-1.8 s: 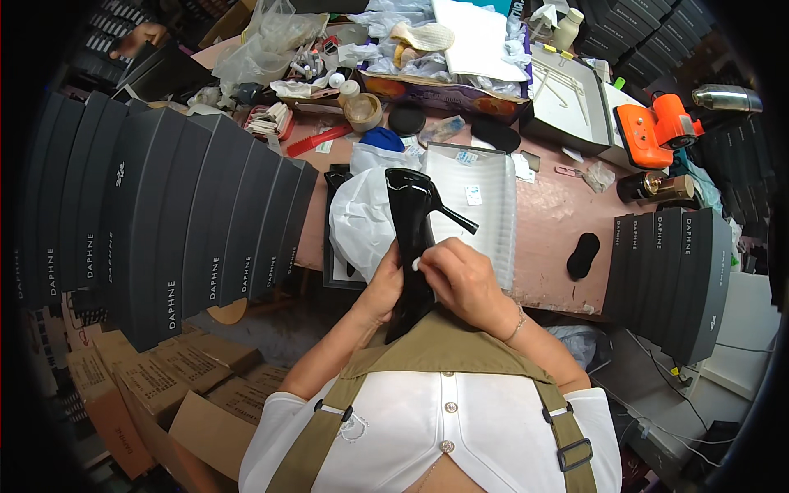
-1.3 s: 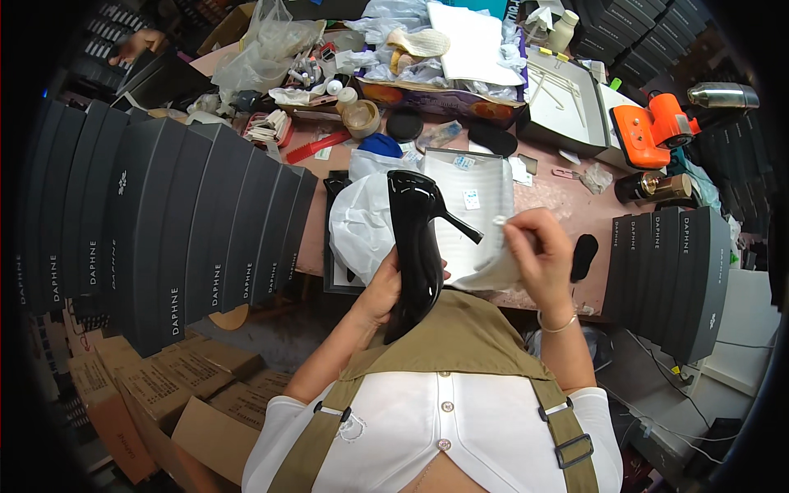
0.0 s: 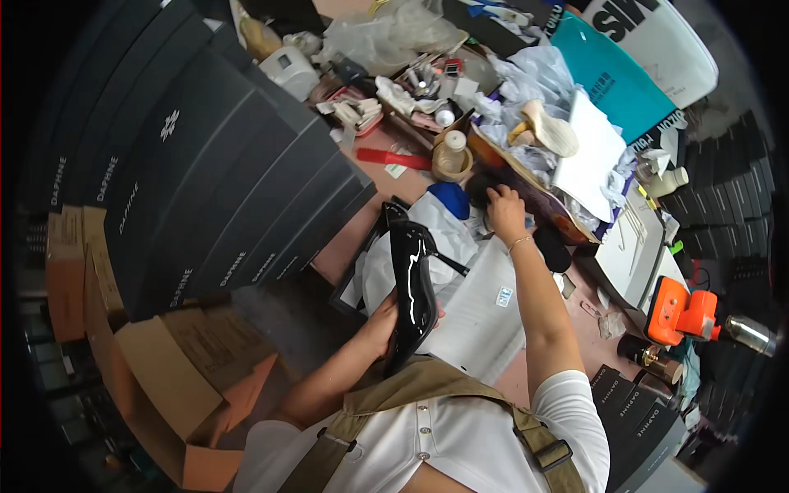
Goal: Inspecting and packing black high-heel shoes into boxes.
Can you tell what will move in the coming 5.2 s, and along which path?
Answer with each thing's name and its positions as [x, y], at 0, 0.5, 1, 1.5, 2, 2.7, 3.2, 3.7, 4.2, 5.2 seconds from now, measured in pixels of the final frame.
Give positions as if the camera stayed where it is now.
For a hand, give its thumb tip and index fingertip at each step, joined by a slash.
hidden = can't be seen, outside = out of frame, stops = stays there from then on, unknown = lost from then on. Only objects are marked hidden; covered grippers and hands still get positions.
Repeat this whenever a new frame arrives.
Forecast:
black patent high-heel shoe: [413, 292] [430, 333] [441, 292] [447, 306] [411, 351] [438, 333] [453, 347] [471, 329] [494, 346] [422, 361]
black polishing sponge: [488, 197] [494, 227] [501, 270] [508, 333] [459, 376] [444, 387] [524, 322] [560, 333] [568, 359] [565, 333]
left hand: [412, 293]/[425, 285] [438, 311]/[444, 295] [434, 320]/[442, 302] [442, 317]/[450, 278] [418, 322]/[432, 324] [445, 340]/[448, 336] [456, 359]/[459, 336] [461, 337]/[472, 322] [464, 356]/[469, 316] [422, 340]/[444, 352]
right hand: [492, 202]/[491, 185] [433, 303]/[439, 299] [434, 331]/[435, 327] [485, 323]/[497, 292] [455, 381]/[454, 371] [446, 390]/[449, 380] [512, 324]/[516, 322] [552, 328]/[565, 315] [483, 376]/[491, 354] [549, 333]/[562, 320]

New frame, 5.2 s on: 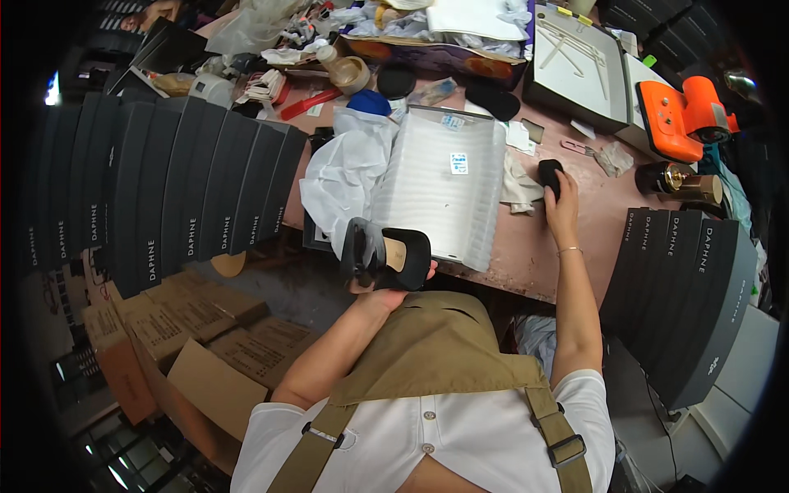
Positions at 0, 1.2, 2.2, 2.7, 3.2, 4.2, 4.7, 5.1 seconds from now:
black patent high-heel shoe: [388, 256] [336, 321] [418, 189] stops
black patent high-heel shoe: [318, 145] [318, 145] [318, 145] [301, 171] [273, 167] [472, 164] [316, 246] [340, 211]
black polishing sponge: [550, 177] [351, 300] [338, 218] [363, 209] [360, 199] [494, 264] [376, 217] [447, 240]
white shoe dust bag: [341, 187] [341, 187] [377, 176] [370, 167] [332, 193] [337, 159] [286, 162] [286, 162]
left hand: [385, 237]/[416, 243] [338, 261]/[356, 262] [361, 198]/[355, 191] [319, 223]/[310, 208] [272, 210]/[271, 203] [328, 181]/[333, 166] [359, 206]/[393, 210] [344, 204]/[366, 201]
right hand: [543, 194]/[551, 174] [375, 318]/[367, 310] [353, 227]/[354, 192] [375, 210]/[383, 202] [366, 206]/[379, 187] [493, 219]/[495, 204] [374, 229]/[373, 199] [444, 246]/[448, 225]

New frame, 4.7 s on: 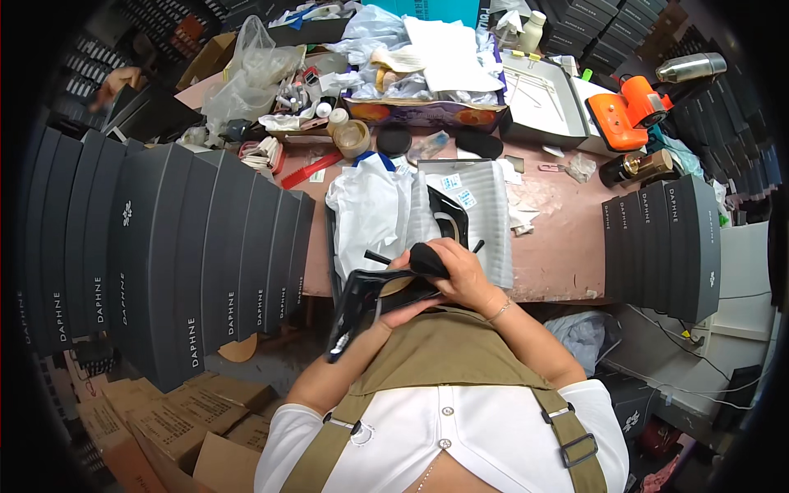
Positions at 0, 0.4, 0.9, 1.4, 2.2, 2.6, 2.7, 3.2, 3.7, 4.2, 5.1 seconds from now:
black patent high-heel shoe: [380, 298] [380, 266] [413, 285] [407, 241] [501, 240] [501, 242] [497, 257] [466, 262] [469, 244] [436, 216] hidden
black polishing sponge: [428, 260] [483, 269] [510, 233] [534, 200] stops
white shoe dust bag: [370, 210] [370, 210] [370, 210] [370, 210] [373, 208] [411, 182] [415, 181] [472, 195] [469, 214] [443, 225] [548, 285]
left hand: [402, 256]/[431, 255] [375, 260]/[395, 254] [389, 258]/[402, 253] [422, 254]/[446, 253] [333, 186]/[336, 188] [390, 202]/[379, 197] [409, 211]/[403, 194] [427, 258]/[442, 231] [450, 298]/[470, 271] [431, 315]/[439, 281] [464, 249]/[452, 234]
right hand: [426, 272]/[424, 244] [485, 273]/[481, 255] [414, 297]/[402, 283] [486, 263]/[495, 207] [543, 267]/[499, 261] [549, 265]/[498, 258] [551, 283]/[500, 279] [470, 256]/[460, 245] [478, 240]/[468, 226] [426, 256]/[422, 232] [552, 300]/[546, 278]

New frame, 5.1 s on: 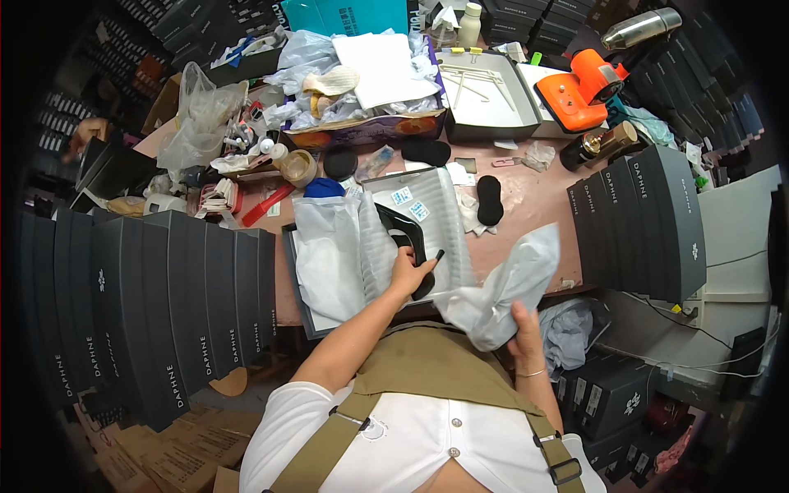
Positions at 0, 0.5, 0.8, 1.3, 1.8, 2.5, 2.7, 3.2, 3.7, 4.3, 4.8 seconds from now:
black patent high-heel shoe: [407, 240] [310, 248] [372, 253] [413, 282] [496, 233] [461, 279] [477, 261] [509, 271] hidden hidden hidden
white shoe dust bag: [508, 290] [397, 241] [419, 252] [419, 252] [419, 252] [419, 252] [419, 252] [419, 252] [419, 252] [399, 234] hidden
white shoe dust bag: [329, 259] [329, 259] [329, 259] [336, 258] [396, 194] [433, 189] [463, 194] [507, 262] [529, 232] [518, 243] [518, 243]
white foam packing sheet: [425, 232] [425, 232] [425, 232] [425, 232] [425, 232] [425, 232] [425, 232] [425, 232] [425, 232] [360, 249] [408, 242]
left hand: [426, 260]/[413, 246] [322, 270]/[315, 255] [400, 274]/[392, 257] [348, 212]/[344, 202] [398, 234]/[384, 239] [399, 239]/[411, 203] [427, 285]/[451, 250] [488, 350]/[525, 337] [419, 284]/[401, 245] [327, 262]/[333, 265] [387, 267]/[379, 242]
right hand: [515, 305]/[510, 280] [403, 272]/[411, 237] [401, 321]/[387, 283] [445, 325]/[449, 288] [534, 265]/[515, 259] [519, 279]/[485, 283] [494, 269]/[474, 256] [504, 285]/[505, 261] [508, 269]/[509, 256] [404, 268]/[410, 248] [451, 256]/[450, 255]

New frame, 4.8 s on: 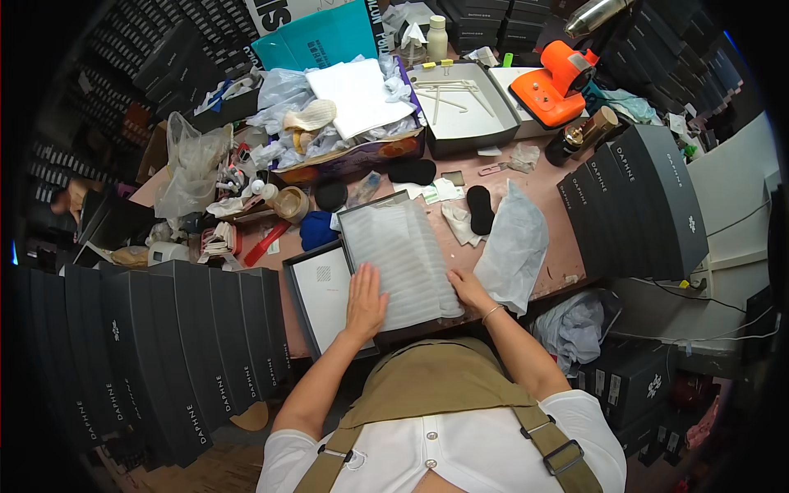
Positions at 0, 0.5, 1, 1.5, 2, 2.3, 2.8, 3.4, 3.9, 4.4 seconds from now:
white shoe dust bag: [513, 249] [513, 249] [513, 249] [538, 240] [398, 297] [392, 248] [388, 254] stops
white foam packing sheet: [401, 265] [397, 258] [433, 254] [418, 273] [418, 273] [418, 273] [406, 262] [316, 295] [344, 277] [368, 261]
gray DAPHNE shoebox lid: [324, 298] [324, 298] [324, 298] [324, 298] [324, 298] [324, 298] [321, 306] [310, 300] [392, 259] [564, 290]
left hand: [387, 291]/[375, 268] [402, 292]/[385, 267] [401, 278]/[397, 257] [459, 247]/[468, 255] [362, 311]/[356, 277] [396, 251]/[379, 240] [366, 316]/[354, 310] [343, 348]/[335, 335] [367, 298]/[364, 289] [482, 300]/[482, 278]
right hand: [448, 270]/[448, 270] [420, 270]/[419, 274] [486, 286]/[479, 262] [551, 226]/[541, 210] [457, 337]/[436, 300] [401, 284]/[412, 251] [448, 262]/[432, 272] [384, 288]/[381, 257] [426, 247]/[434, 233] [563, 276]/[539, 252]

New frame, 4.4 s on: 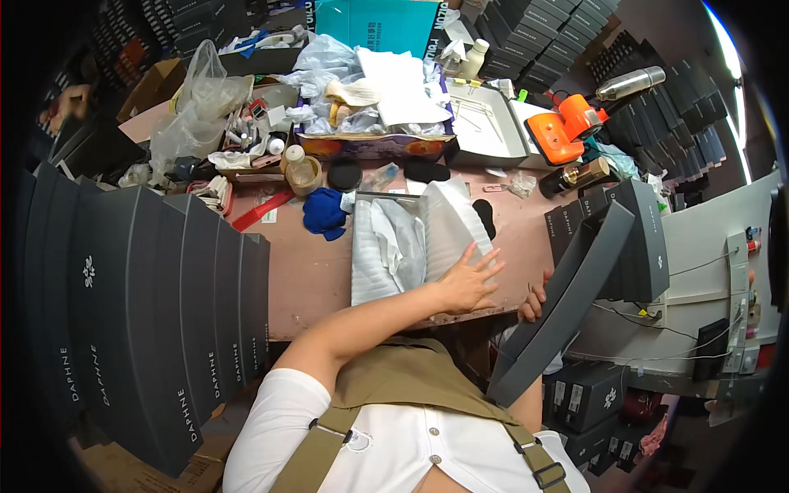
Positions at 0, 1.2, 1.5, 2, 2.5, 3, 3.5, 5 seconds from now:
gray shoebox base: [390, 253] [372, 266] [478, 249] [645, 230] [646, 239] stops
gray DAPHNE shoebox lid: [565, 299] [374, 259] [490, 242] [667, 225] [668, 233] stops
gray DAPHNE shoebox lid: [113, 323] [113, 323] [113, 323] [113, 323] [113, 323] [255, 325] [412, 273] [320, 280]
gray shoebox base: hidden hidden hidden hidden [172, 361] [266, 331] [415, 281] [415, 265]
left hand: [489, 301]/[489, 282] [338, 275]/[342, 276] [433, 278]/[443, 260] [511, 339]/[510, 310] [111, 462]/[96, 447] [302, 442]/[225, 402] [376, 288]/[382, 289] [411, 323]/[413, 294]
right hand: [559, 291]/[543, 267] [405, 255]/[404, 258] [535, 276]/[541, 239] [694, 236]/[695, 223] [199, 369]/[184, 273] [380, 329]/[337, 265] [453, 266]/[453, 278] [467, 261]/[479, 220]

